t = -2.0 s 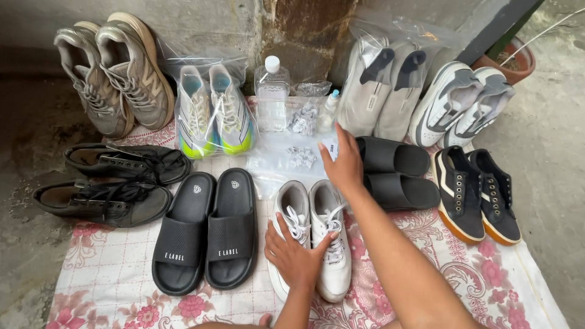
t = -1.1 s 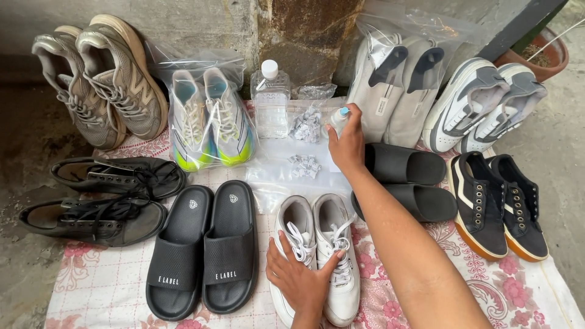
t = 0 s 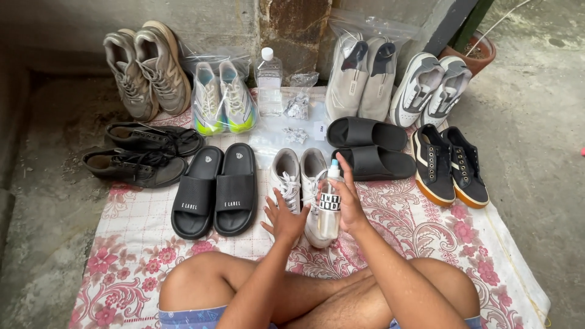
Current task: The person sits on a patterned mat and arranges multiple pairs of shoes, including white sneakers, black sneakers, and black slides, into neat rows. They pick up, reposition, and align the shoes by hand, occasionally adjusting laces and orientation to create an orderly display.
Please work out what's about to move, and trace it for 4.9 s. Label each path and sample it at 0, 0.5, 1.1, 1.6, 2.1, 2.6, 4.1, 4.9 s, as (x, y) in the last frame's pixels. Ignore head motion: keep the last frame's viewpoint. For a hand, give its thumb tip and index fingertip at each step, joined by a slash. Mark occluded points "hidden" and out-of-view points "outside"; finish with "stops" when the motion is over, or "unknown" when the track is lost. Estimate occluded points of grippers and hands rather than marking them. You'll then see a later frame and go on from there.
small clear spray bottle with blue nozzle: (330, 201) (335, 208) (354, 173) (341, 176) (344, 173) (343, 193) (305, 176) (306, 177)
left hand: (311, 205)/(276, 190) (296, 217)/(271, 199) (304, 218)/(274, 189) (302, 217)/(274, 189) (303, 217)/(274, 189) (296, 203)/(278, 174) (295, 211)/(274, 179) (296, 218)/(274, 177)
right hand: (332, 179)/(339, 156) (349, 175)/(338, 159) (343, 185)/(347, 150) (335, 188)/(335, 152) (339, 187)/(339, 153) (340, 209)/(329, 175) (306, 188)/(295, 153) (306, 187)/(295, 156)

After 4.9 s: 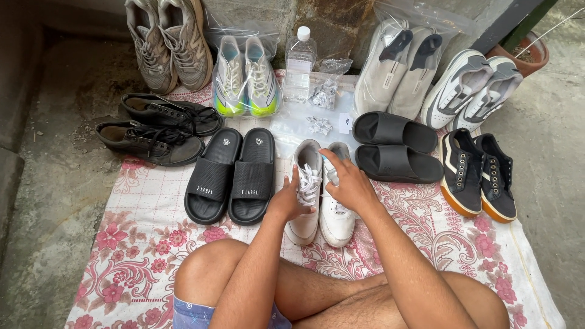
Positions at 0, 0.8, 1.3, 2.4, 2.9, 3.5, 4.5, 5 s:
small clear spray bottle with blue nozzle: (332, 174) (339, 212) (339, 209) (334, 190) (363, 185) (357, 181) (358, 101) (351, 85)
left hand: (314, 213)/(294, 168) (309, 225)/(289, 169) (317, 226)/(295, 173) (319, 209)/(296, 171) (317, 211)/(296, 170) (319, 210)/(297, 170) (339, 207)/(303, 172) (342, 209)/(303, 175)
right hand: (330, 184)/(321, 149) (340, 227)/(325, 191) (338, 226)/(325, 189) (335, 198)/(329, 167) (356, 196)/(367, 160) (348, 191)/(359, 155) (347, 102)/(366, 92) (345, 90)/(357, 74)

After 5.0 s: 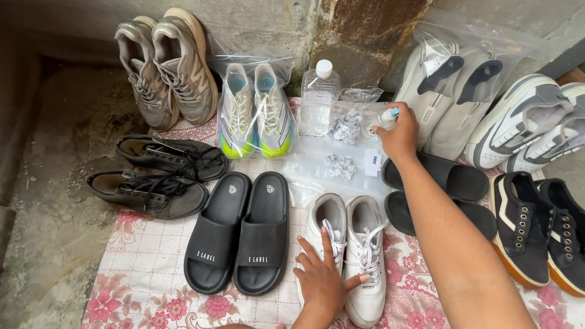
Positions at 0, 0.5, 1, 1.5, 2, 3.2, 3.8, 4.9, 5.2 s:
white lace-up sneaker: (324, 247) (324, 247) (324, 247) (321, 238) (318, 233) (317, 235) (319, 239) stops
left hand: (368, 277)/(322, 230) (367, 269)/(318, 222) (348, 238)/(335, 210) (347, 264)/(306, 238) (342, 279)/(298, 254) (343, 258)/(301, 238) (347, 252)/(303, 232) stops
right hand: (373, 128)/(389, 110) (378, 121)/(412, 100) (358, 230)/(356, 207) (345, 275)/(382, 256) (340, 292)/(382, 276) (347, 270)/(382, 247) (345, 271)/(381, 238) (346, 274)/(386, 243) (346, 272)/(384, 243)

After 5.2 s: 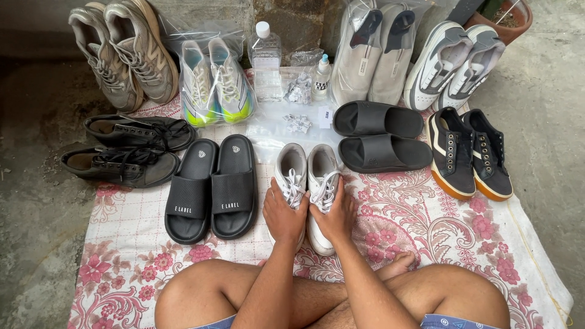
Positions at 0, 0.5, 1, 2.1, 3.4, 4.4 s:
white lace-up sneaker: (291, 193) (291, 192) (290, 193) (307, 189) (404, 185) (403, 189)
white lace-up sneaker: (323, 196) (323, 195) (323, 195) (336, 202) (416, 216) (409, 223)
left hand: (309, 193)/(271, 180) (310, 193)/(271, 180) (310, 193)/(272, 180) (318, 197)/(292, 172) (405, 202)/(416, 174) (327, 198)/(316, 179)
right hand: (310, 207)/(340, 179) (312, 207)/(341, 178) (311, 207)/(341, 179) (321, 210)/(358, 188) (395, 207)/(435, 232) (343, 204)/(367, 195)

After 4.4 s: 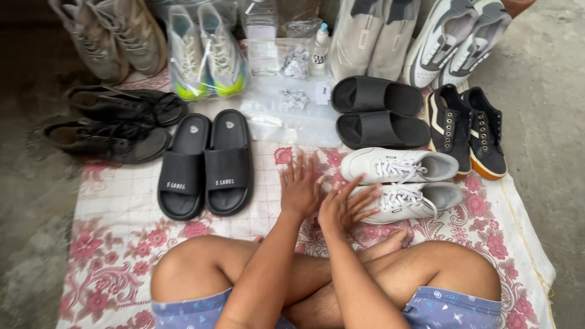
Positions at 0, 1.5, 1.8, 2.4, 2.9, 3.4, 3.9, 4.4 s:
left hand: (322, 178)/(312, 159) (329, 201)/(322, 177) (312, 192)/(304, 173) (332, 201)/(319, 178) (311, 177)/(295, 156) (284, 154)/(268, 139) (145, 115)/(130, 103) (131, 114)/(107, 102)
right hand: (338, 184)/(363, 175) (322, 224)/(307, 210) (316, 220)/(299, 204) (332, 201)/(309, 184) (333, 206)/(305, 186) (324, 198)/(293, 177) (300, 214)/(277, 188) (301, 219)/(279, 193)

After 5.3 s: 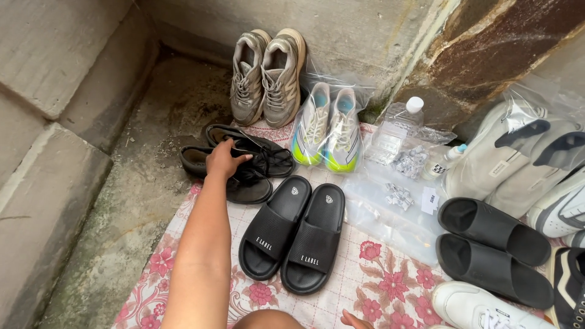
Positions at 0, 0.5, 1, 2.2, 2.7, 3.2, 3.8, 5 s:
black lace-up ankle shoe: (250, 150) (246, 147) (215, 126) (378, 269) (361, 275) (365, 281) (363, 283) (366, 289)
black lace-up ankle shoe: (227, 177) (224, 178) (203, 168) (426, 308) (409, 318) (413, 312) (414, 318) (417, 324)
left hand: (251, 155)/(235, 150) (245, 154)/(230, 156) (223, 134)/(207, 145) (397, 290)/(396, 296) (381, 302)/(374, 302) (388, 313)/(367, 278) (365, 288)/(357, 268) (389, 295)/(356, 269)

